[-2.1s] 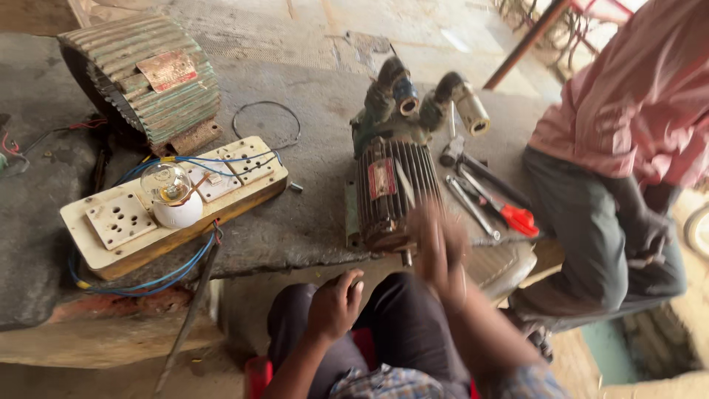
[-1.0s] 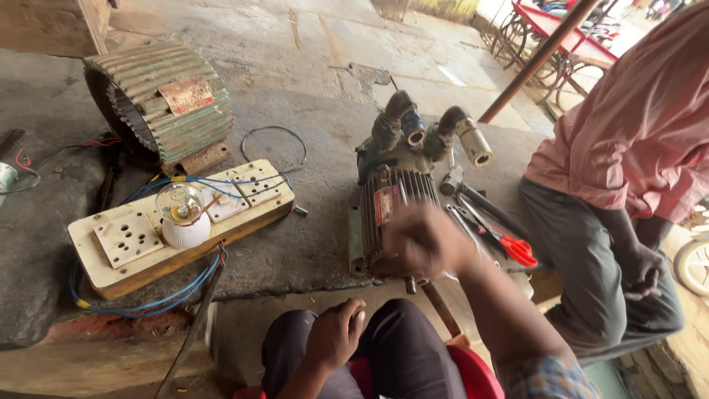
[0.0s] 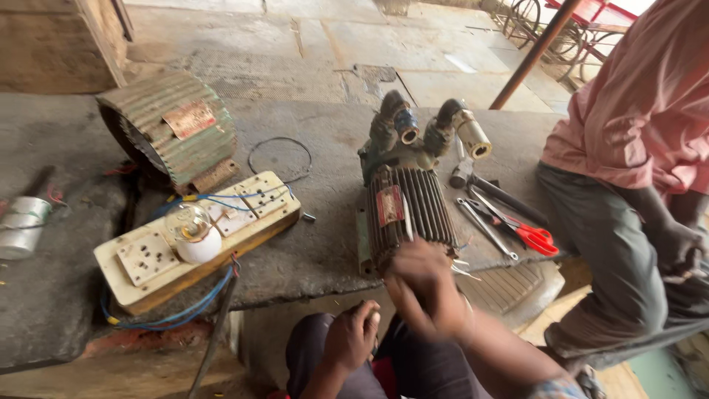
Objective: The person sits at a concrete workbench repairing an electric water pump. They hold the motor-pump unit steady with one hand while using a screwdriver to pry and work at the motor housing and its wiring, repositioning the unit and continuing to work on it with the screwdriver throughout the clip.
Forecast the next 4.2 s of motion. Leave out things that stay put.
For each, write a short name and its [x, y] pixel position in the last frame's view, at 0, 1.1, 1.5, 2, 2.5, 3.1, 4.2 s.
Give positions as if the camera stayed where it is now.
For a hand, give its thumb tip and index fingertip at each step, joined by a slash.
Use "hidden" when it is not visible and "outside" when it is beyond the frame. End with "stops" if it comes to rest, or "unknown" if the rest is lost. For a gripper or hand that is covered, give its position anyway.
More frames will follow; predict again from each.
green-handled screwdriver: [411, 242] [425, 236] [438, 291] [443, 300] [442, 312] [418, 280] [415, 273]
right hand: [390, 294]/[402, 295] [426, 259]/[427, 248] [452, 336]/[448, 325] [475, 355]/[472, 370] [446, 345]/[458, 362] [416, 341]/[423, 336] [410, 316]/[425, 321]

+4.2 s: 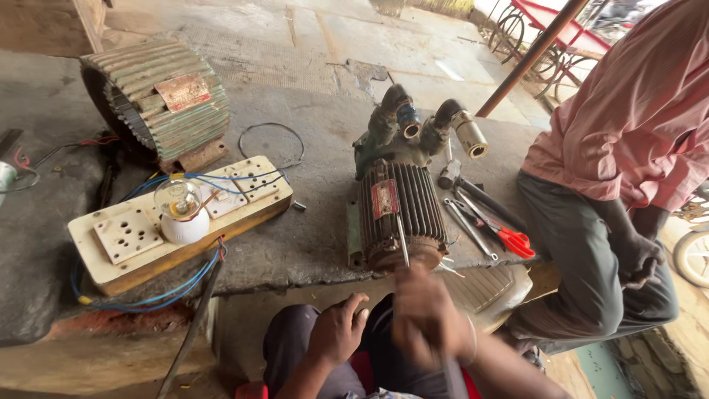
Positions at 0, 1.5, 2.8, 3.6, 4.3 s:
green-handled screwdriver: [408, 267] [403, 245] [409, 284] [389, 186] [411, 194]
right hand: [401, 308]/[414, 315] [391, 306]/[411, 306] [391, 334]/[399, 327] [421, 202]/[416, 204] [463, 215]/[440, 215]

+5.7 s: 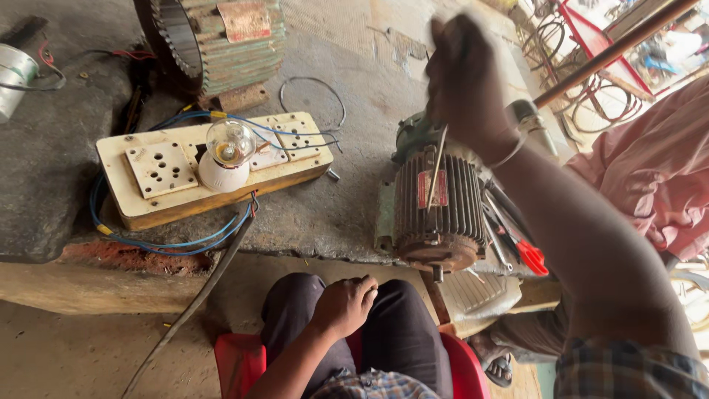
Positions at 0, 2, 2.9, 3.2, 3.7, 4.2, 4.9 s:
green-handled screwdriver: [444, 133] hidden [398, 266] [397, 265] [389, 249] [410, 348] [447, 325]
left hand: [375, 291]/[371, 289] [383, 294]/[378, 292] [382, 299]/[378, 297] [387, 325]/[380, 310] [369, 304]/[366, 298] [346, 296]/[343, 290] [403, 247]/[392, 217]
right hand: [429, 39]/[434, 39] [440, 244]/[437, 237] [353, 325]/[372, 313] [362, 334]/[382, 322] [345, 338]/[357, 328] [396, 382]/[409, 370] [428, 327]/[435, 330]

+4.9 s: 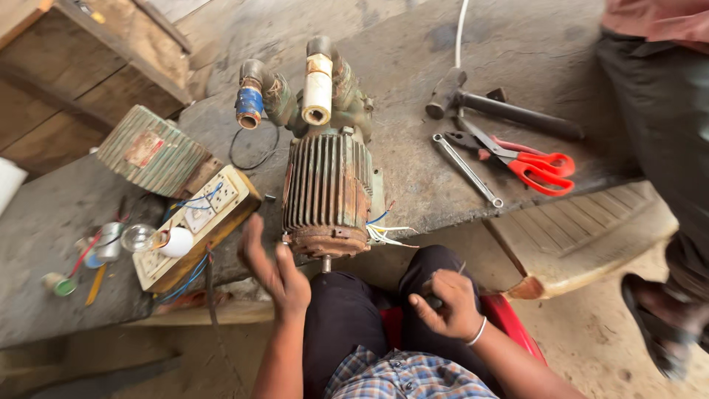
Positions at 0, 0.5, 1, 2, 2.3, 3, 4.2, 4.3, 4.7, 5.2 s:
green-handled screwdriver: [445, 290] [439, 304] [446, 309] [455, 270] [441, 267] [395, 228] [352, 206] [356, 226] [377, 224] [416, 264]
left hand: [286, 247]/[265, 226] [298, 234]/[287, 208] [295, 234]/[295, 214] [307, 212]/[307, 204] [318, 179]/[312, 168] [324, 181]/[319, 168] [323, 179]/[319, 167] [325, 179]/[320, 167] [325, 179]/[321, 166] [318, 183]/[316, 171]
right hand: [414, 298]/[429, 299] [410, 308]/[428, 306] [420, 308]/[440, 305] [442, 276]/[448, 269] [473, 343]/[479, 332] [419, 242]/[416, 235] [366, 230]/[369, 223] [362, 242]/[378, 226] [371, 206]/[369, 202] [431, 275]/[418, 267]

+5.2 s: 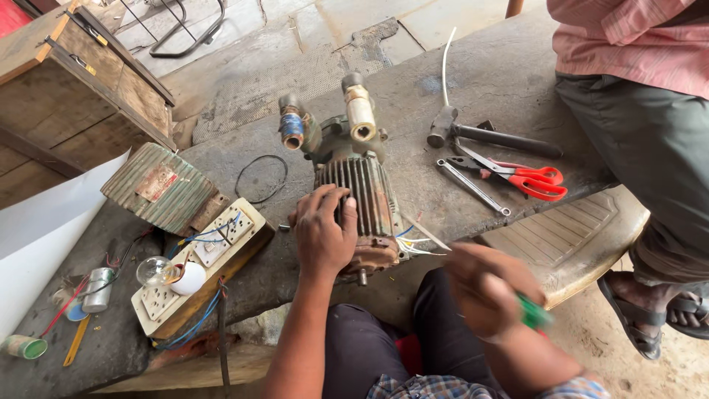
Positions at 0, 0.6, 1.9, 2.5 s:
green-handled screwdriver: [461, 258] [432, 223] [428, 216] [440, 220]
left hand: [350, 201]/[345, 192] [341, 203]/[337, 195] [342, 203]/[337, 194] [334, 207]/[333, 200]
right hand: [478, 264]/[461, 262] [449, 219]/[433, 228] [429, 203]/[417, 206] [460, 224]/[446, 240]

